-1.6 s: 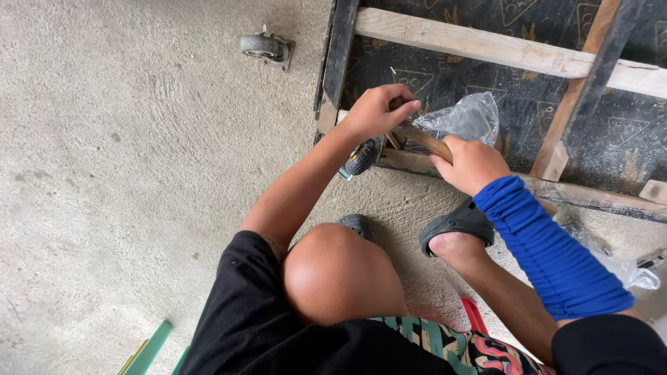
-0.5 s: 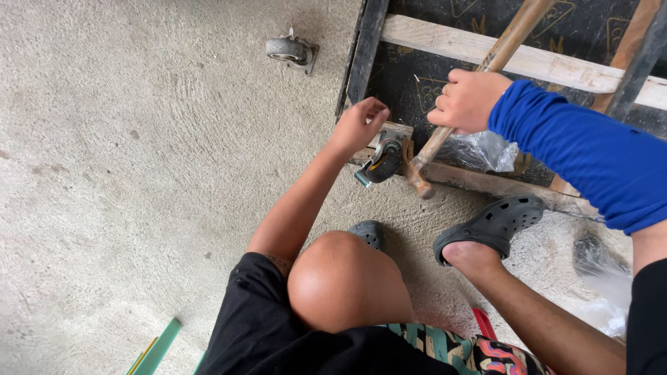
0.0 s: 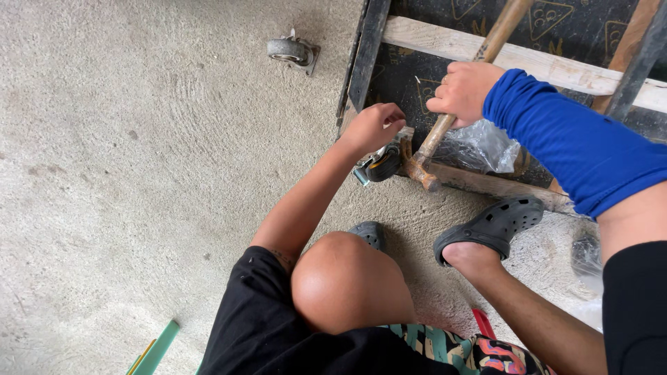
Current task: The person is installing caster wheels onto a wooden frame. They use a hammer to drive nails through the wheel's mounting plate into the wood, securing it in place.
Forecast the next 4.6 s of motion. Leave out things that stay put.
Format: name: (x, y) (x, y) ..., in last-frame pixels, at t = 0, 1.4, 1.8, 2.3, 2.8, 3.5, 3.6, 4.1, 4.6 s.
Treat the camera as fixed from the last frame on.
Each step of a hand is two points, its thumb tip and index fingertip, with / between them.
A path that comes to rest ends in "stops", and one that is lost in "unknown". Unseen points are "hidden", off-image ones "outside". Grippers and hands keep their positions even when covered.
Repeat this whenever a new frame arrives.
wooden-handled claw hammer: (463, 94) (411, 52) (445, 82) (463, 165) (449, 171) (486, 123) (485, 117) (472, 103) (456, 98)
black swivel caster wheel with brake: (384, 161) hidden (386, 160) (420, 146) (382, 158) stops
left hand: (403, 123)/(401, 119) (428, 131)/(406, 126) (447, 130)/(447, 104) (431, 177)/(436, 131) (381, 114)/(374, 95) (368, 123)/(373, 94) stops
right hand: (450, 126)/(448, 107) (384, 11)/(405, 4) (427, 55)/(439, 53) (442, 149)/(446, 158) (436, 166)/(441, 173) (530, 72)/(531, 89) (532, 58)/(530, 78) (513, 22)/(510, 39) (460, 27)/(464, 39)

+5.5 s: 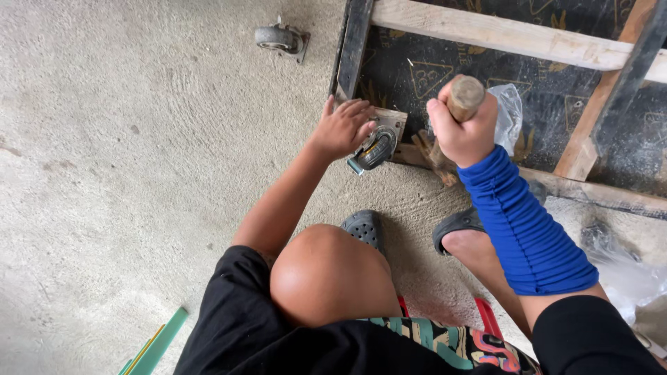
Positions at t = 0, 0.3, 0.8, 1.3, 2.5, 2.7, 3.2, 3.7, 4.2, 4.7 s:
wooden-handled claw hammer: (451, 130) (430, 109) (430, 110) (436, 155) (441, 96) (466, 125) (486, 177) (490, 220) (482, 174) (484, 141)
left hand: (375, 121)/(373, 107) (369, 116)/(370, 109) (364, 107)/(368, 109) (354, 106)/(368, 103) (350, 160)/(372, 102) (353, 164)/(371, 104) (353, 156)/(372, 100) stops
right hand: (434, 98)/(441, 112) (404, 82)/(412, 89) (417, 85)/(421, 94) (426, 157)/(436, 157) (426, 53)/(431, 59) (467, 82)/(474, 89) (501, 222)/(501, 183) (477, 237)/(476, 221) (474, 181)/(485, 169) (486, 150)/(487, 134)

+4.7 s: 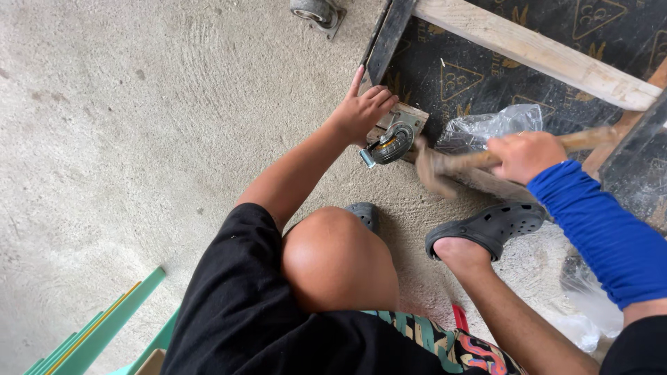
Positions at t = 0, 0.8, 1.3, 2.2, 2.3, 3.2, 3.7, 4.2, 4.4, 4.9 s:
wooden-handled claw hammer: (495, 156) (491, 166) (480, 167) (476, 170) (466, 171) (497, 153) (460, 179) (465, 162) (463, 166) (435, 184)
right hand: (495, 165)/(499, 150) (483, 170)/(491, 161) (468, 169)/(467, 183) (496, 161)/(464, 179) (474, 157)/(454, 183) (504, 160)/(472, 176) (451, 182)/(456, 177) (457, 160)/(472, 165) (456, 174)/(463, 180) (439, 177)/(425, 197)

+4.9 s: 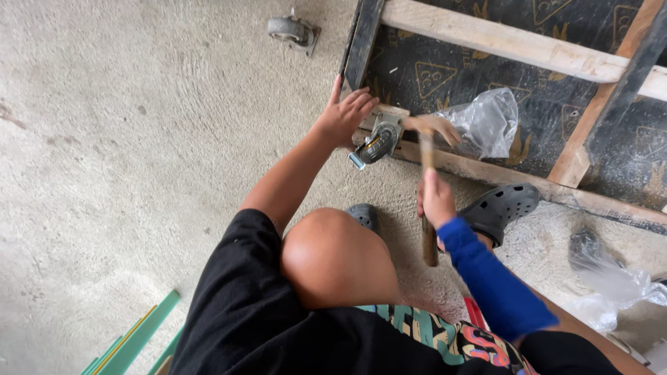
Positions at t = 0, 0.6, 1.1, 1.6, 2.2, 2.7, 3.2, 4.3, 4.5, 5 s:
wooden-handled claw hammer: (428, 179) (439, 164) (453, 166) (442, 159) (440, 166) (451, 158) (434, 160) (450, 148) (443, 151) (426, 164)
right hand: (432, 172)/(421, 193) (441, 166)/(431, 182) (455, 171)/(439, 185) (437, 168)/(438, 174) (440, 172)/(428, 181) (451, 162)/(436, 176) (427, 148)/(427, 163) (453, 148)/(442, 170) (443, 149)/(433, 160) (423, 152)/(422, 178)

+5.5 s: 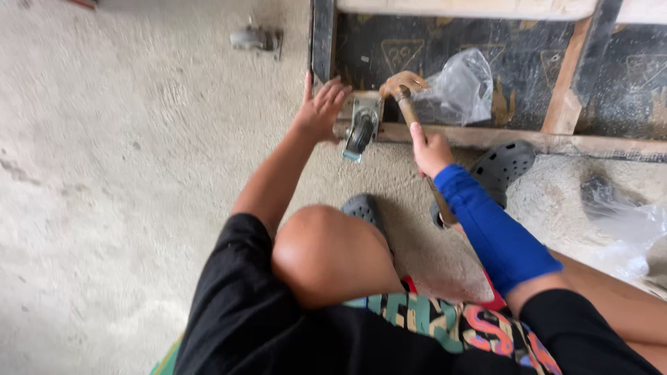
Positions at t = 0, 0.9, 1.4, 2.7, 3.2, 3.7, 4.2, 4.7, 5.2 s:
wooden-handled claw hammer: (419, 139) (421, 146) (418, 143) (450, 147) (440, 158) (439, 167) (438, 174) (433, 164) (418, 146)
black swivel caster wheel with brake: (362, 130) (362, 130) (362, 130) (362, 130) (364, 131) (349, 125) (355, 114) (354, 128) (357, 127)
left hand: (339, 148)/(348, 85) (338, 147)/(347, 85) (338, 149)/(349, 86) (366, 163)/(367, 111) (369, 159)/(358, 117) (336, 139)/(323, 112) (347, 149)/(334, 97) (351, 146)/(353, 112) (359, 146)/(357, 113)
right hand: (413, 122)/(416, 155) (415, 124)/(423, 144) (411, 134)/(421, 148) (448, 132)/(441, 160) (435, 147)/(434, 173) (429, 158)/(432, 181) (427, 165)/(432, 187) (424, 156)/(426, 174) (408, 142)/(418, 152)

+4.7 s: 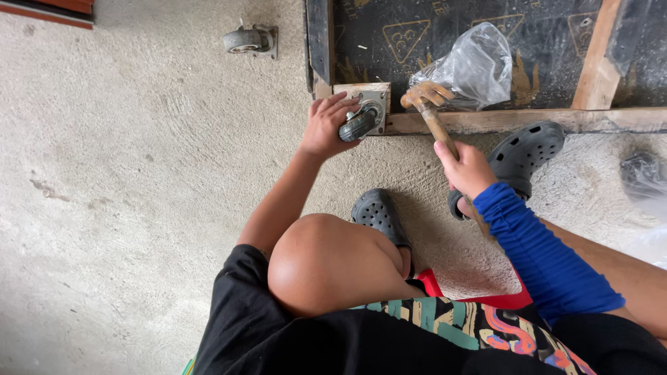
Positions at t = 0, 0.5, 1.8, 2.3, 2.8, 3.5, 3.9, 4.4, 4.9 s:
wooden-handled claw hammer: (449, 152) (431, 134) (441, 117) (438, 117) (445, 111) (442, 105) (440, 117) (445, 117) (583, 111)
black swivel caster wheel with brake: (361, 122) (365, 120) (373, 114) (374, 112) (373, 113) (371, 115) (371, 114) (372, 114) (369, 120)
left hand: (360, 140)/(359, 104) (369, 139)/(363, 105) (372, 138)/(365, 105) (373, 135)/(365, 105) (373, 135)/(364, 107) (372, 135)/(364, 106) (374, 134)/(364, 105) (374, 132)/(363, 105) (367, 143)/(358, 117)
right hand: (438, 145)/(442, 164) (420, 131)/(432, 140) (438, 127)/(442, 127) (434, 119)/(439, 123) (442, 110)/(442, 128) (439, 98)/(443, 129) (434, 104)/(440, 137) (442, 104)/(443, 135) (605, 98)/(560, 133)

